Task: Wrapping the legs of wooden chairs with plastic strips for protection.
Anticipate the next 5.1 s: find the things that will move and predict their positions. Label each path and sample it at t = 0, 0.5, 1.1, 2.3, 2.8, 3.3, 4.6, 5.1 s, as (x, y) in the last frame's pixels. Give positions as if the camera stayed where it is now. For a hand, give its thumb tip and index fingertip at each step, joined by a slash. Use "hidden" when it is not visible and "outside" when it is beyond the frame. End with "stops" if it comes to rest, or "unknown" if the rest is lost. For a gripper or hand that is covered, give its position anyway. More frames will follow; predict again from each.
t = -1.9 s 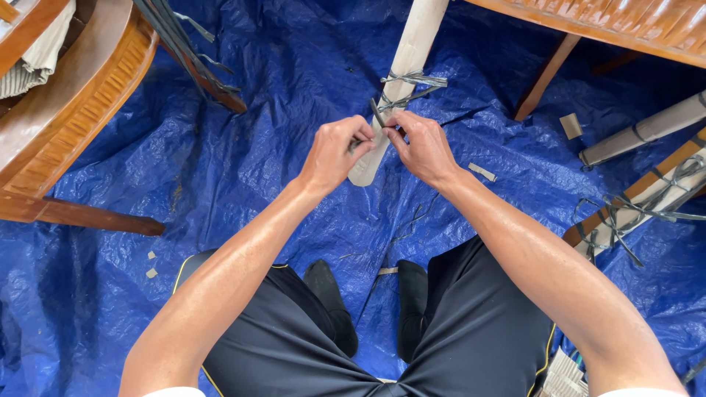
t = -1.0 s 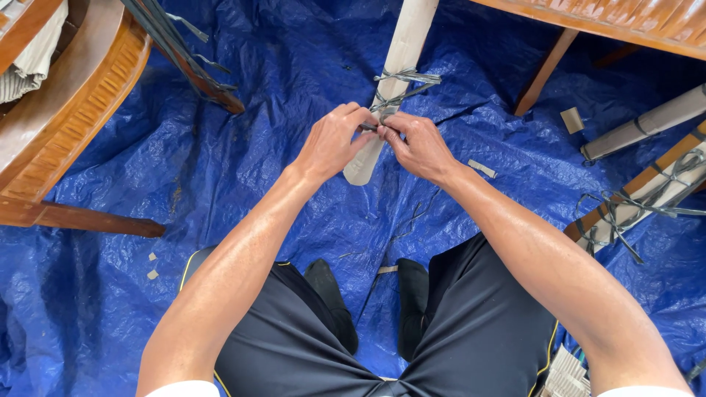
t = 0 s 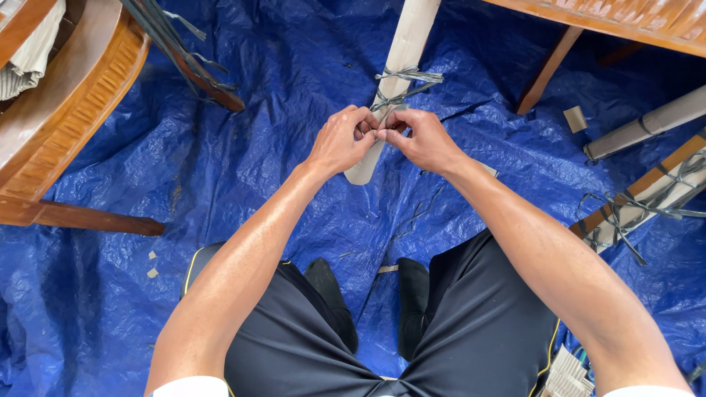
left hand: (376, 133)/(374, 129) (382, 117)/(381, 132) (363, 106)/(363, 115) (370, 125)/(366, 123) (364, 119)/(369, 113) (376, 121)/(374, 117) (357, 100)/(357, 108) (333, 100)/(333, 101)
right hand: (378, 134)/(388, 136) (387, 130)/(390, 125) (397, 135)/(404, 133) (375, 117)/(372, 110) (375, 120)/(378, 118) (380, 122)/(384, 116) (389, 131)/(396, 128) (400, 160)/(407, 154)

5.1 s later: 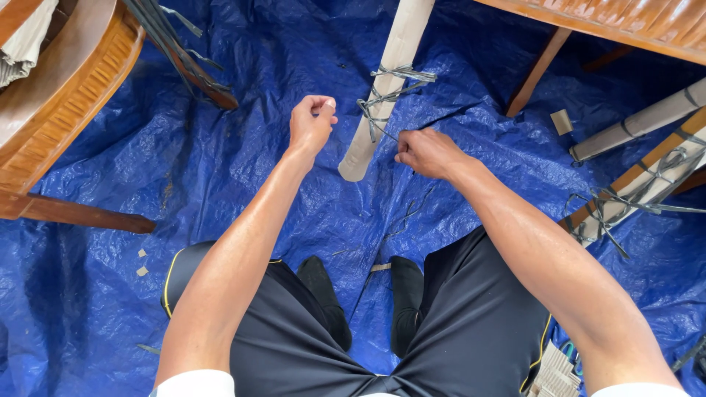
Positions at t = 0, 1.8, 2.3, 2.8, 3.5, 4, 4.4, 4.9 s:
left hand: (334, 101)/(334, 102) (297, 82)/(297, 75) (298, 84)/(298, 76) (319, 105)/(315, 96) (244, 180)/(237, 166) (217, 353)/(187, 335) (276, 285)/(252, 257) (266, 278)/(241, 254)
right hand: (399, 161)/(406, 155) (399, 144)/(406, 143) (398, 144)/(406, 143) (399, 144)/(406, 142) (508, 162)/(511, 164) (507, 314)/(509, 312) (498, 329)/(501, 327) (561, 380)/(571, 384)

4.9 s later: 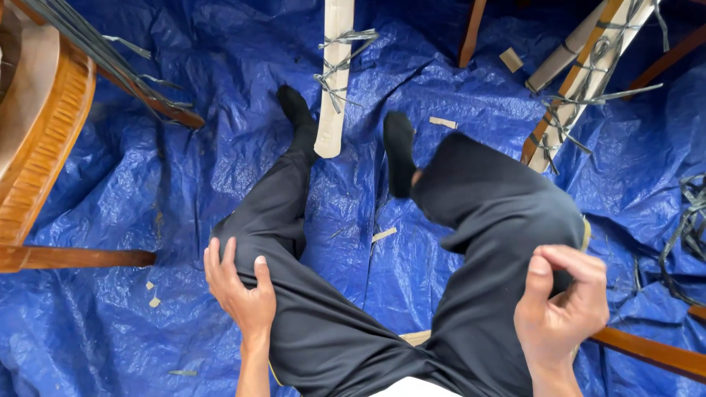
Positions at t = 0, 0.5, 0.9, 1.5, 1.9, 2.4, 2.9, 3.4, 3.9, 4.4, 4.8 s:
left hand: (259, 259)/(228, 242) (248, 294)/(245, 298) (335, 222)/(333, 220) (358, 228)/(357, 226) (359, 231)/(359, 229) (362, 235)/(363, 234) stops
right hand: (536, 259)/(544, 259) (504, 217)/(506, 219) (463, 206)/(459, 210) (423, 145)/(429, 148) (453, 174)/(452, 177) (507, 243)/(513, 244) (498, 244)/(500, 249) (495, 247)/(496, 251) (494, 252)/(489, 255) (495, 272)/(489, 277) (505, 267)/(496, 271)

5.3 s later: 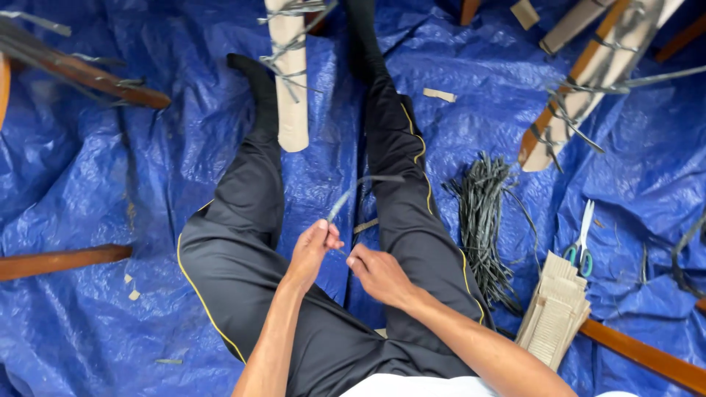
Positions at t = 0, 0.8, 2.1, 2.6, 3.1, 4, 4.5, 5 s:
grey plastic strip: (340, 205) (345, 213) (348, 214) (350, 215) (342, 145) (277, 95) (303, 107) (267, 112)
left hand: (325, 224)/(339, 235) (345, 232)/(351, 244) (347, 234)/(352, 246) (347, 234)/(352, 246) (284, 142)/(258, 122) (269, 90)/(276, 89) (268, 108)/(264, 103) (269, 119)/(264, 107)
right hand: (351, 262)/(355, 263) (346, 221)/(342, 228) (348, 223)/(344, 231) (349, 222)/(344, 230) (342, 150)/(340, 148) (312, 99)/(307, 98) (313, 119)/(315, 122) (271, 119)/(269, 118)

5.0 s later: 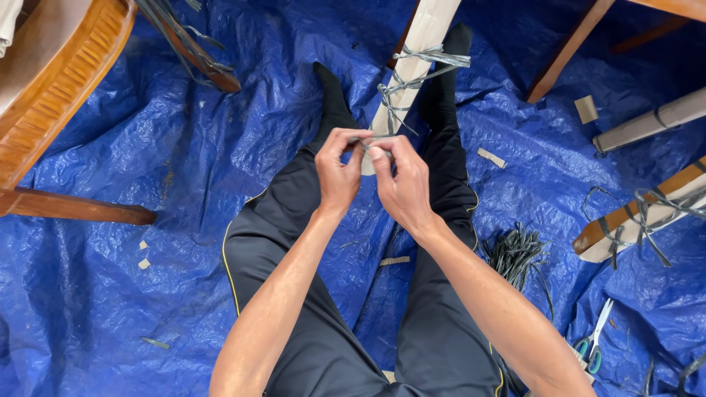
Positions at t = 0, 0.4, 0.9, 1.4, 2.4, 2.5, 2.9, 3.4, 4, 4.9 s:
grey plastic strip: (373, 140) (371, 139) (382, 146) (376, 158) (382, 140) stops
left hand: (369, 145)/(371, 134) (366, 143)/(361, 136) (378, 166)/(373, 161) (385, 154)/(386, 149) (366, 134)/(380, 127) (373, 137)/(381, 132) (379, 137)/(371, 141) (385, 146)/(383, 147) (372, 131)/(372, 137) (355, 102)/(354, 110)
right hand: (377, 149)/(375, 146) (387, 144)/(388, 140) (388, 149)/(388, 140) (389, 157)/(383, 144) (389, 141)/(386, 141) (386, 148)/(384, 144) (391, 147)/(388, 136) (395, 148)/(390, 133) (401, 146)/(401, 138) (398, 143)/(402, 150)

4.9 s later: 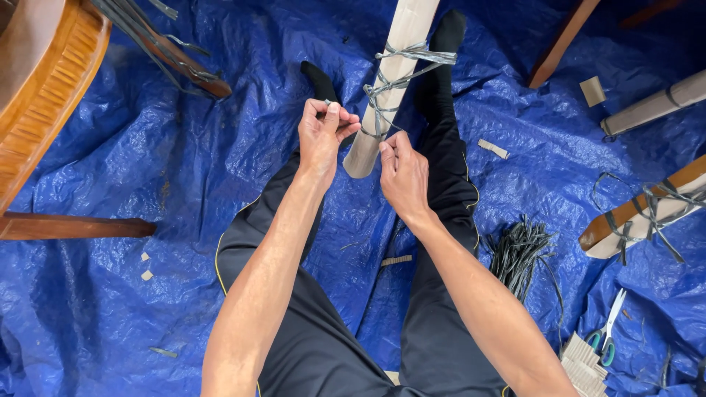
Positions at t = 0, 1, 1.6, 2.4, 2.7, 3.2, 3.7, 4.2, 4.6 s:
grey plastic strip: (372, 135) (369, 145) (371, 149) (379, 139) (378, 139) (367, 136) stops
left hand: (334, 102)/(334, 109) (368, 128)/(367, 137) (368, 134)/(373, 141) (373, 138)/(363, 132) (372, 138)/(367, 133) (347, 126)/(343, 118) (368, 256)/(366, 251) (378, 267)/(376, 266) (375, 264)/(375, 262)
right hand: (383, 142)/(388, 149) (375, 148)/(369, 154) (367, 150)/(360, 157) (384, 132)/(370, 150) (383, 131)/(366, 147) (396, 167)/(383, 171) (352, 316)/(349, 311) (366, 297)/(365, 290) (384, 298)/(383, 293)

